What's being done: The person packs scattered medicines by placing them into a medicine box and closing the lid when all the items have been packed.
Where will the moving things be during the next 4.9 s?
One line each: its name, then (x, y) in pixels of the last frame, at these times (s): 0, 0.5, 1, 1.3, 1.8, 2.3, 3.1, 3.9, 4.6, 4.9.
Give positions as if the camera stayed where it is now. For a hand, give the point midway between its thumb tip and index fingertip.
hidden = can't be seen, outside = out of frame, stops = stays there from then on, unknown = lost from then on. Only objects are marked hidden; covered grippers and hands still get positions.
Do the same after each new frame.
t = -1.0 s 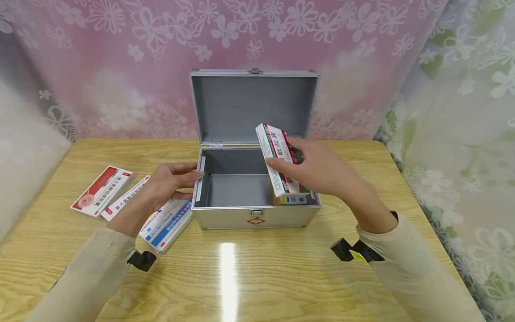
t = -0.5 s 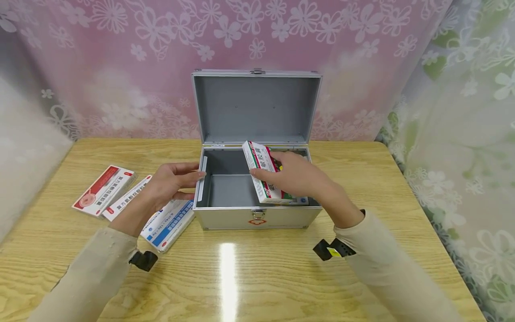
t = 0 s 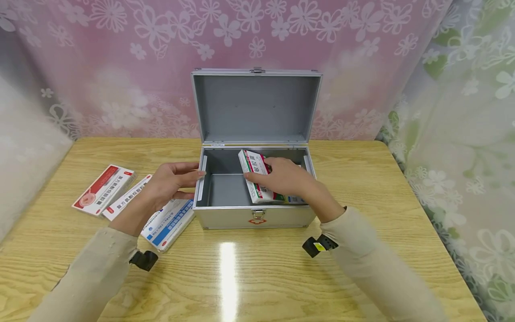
white medicine carton with pink and green stripes: (257, 176) (251, 183) (250, 189) (248, 191) (249, 191) (255, 191) stops
right hand: (260, 178) (255, 186) (253, 184) (253, 185) (256, 188) (256, 187) (269, 163) (317, 161) (311, 168) (311, 169)

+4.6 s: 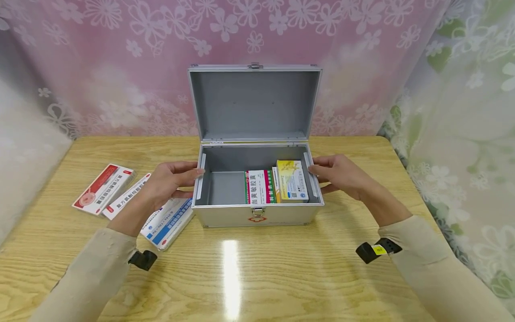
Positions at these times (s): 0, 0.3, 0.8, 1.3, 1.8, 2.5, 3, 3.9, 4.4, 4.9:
blue and white medicine carton: (168, 222) (168, 222) (168, 222) (168, 222) (170, 218) (171, 217) (170, 218) (210, 162) (238, 177) (245, 182)
left hand: (209, 169) (208, 168) (191, 182) (189, 213) (191, 212) (193, 212) (192, 206) (226, 147) (257, 164) (258, 178)

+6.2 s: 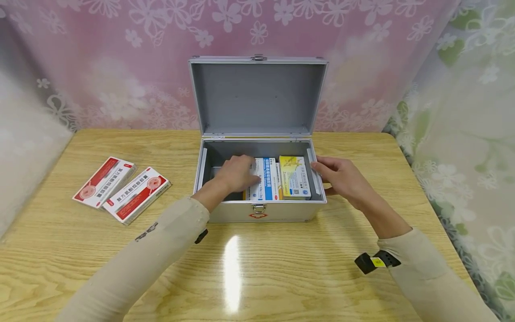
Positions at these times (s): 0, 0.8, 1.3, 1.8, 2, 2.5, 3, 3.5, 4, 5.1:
red and white medicine carton: (137, 195) (137, 195) (137, 195) (137, 195) (137, 195) (136, 196) (137, 196) (136, 197) (137, 195) (183, 154)
left hand: (263, 170) (262, 150) (195, 127) (166, 172) (164, 184) (164, 187) (163, 189) (163, 191) (162, 188) (189, 139)

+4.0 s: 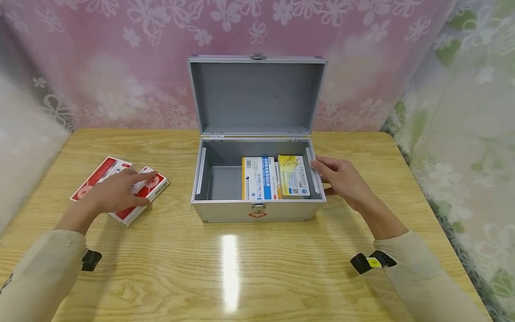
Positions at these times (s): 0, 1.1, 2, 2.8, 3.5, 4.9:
red and white medicine carton: (137, 195) (181, 153) (234, 168) (227, 175) (227, 181) (225, 181)
left hand: (161, 188) (189, 138) (248, 152) (240, 167) (243, 182) (208, 124)

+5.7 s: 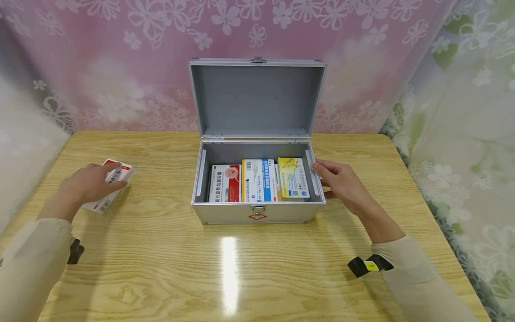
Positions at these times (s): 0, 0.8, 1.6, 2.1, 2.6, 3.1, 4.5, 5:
red and white medicine carton: (105, 186) (104, 186) (104, 187) (104, 187) (107, 180) (136, 161) (238, 171) (236, 174)
left hand: (132, 173) (131, 175) (130, 178) (130, 178) (129, 168) (153, 146) (258, 155) (253, 160)

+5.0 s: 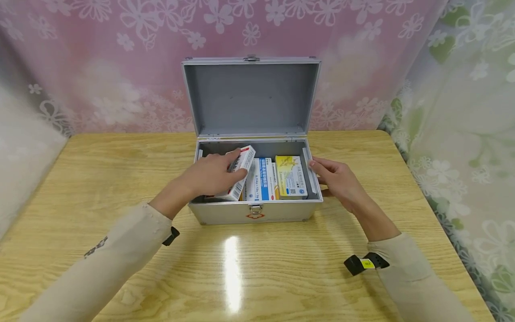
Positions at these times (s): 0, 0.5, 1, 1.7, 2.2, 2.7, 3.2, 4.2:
red and white medicine carton: (232, 174) (228, 177) (225, 178) (223, 180) stops
left hand: (249, 160) (242, 167) (239, 171) (234, 169) (232, 175) (235, 153) (191, 119) (186, 64)
right hand: (314, 160) (314, 161) (314, 160) (314, 160) (314, 160) (315, 161) (334, 137) (333, 67)

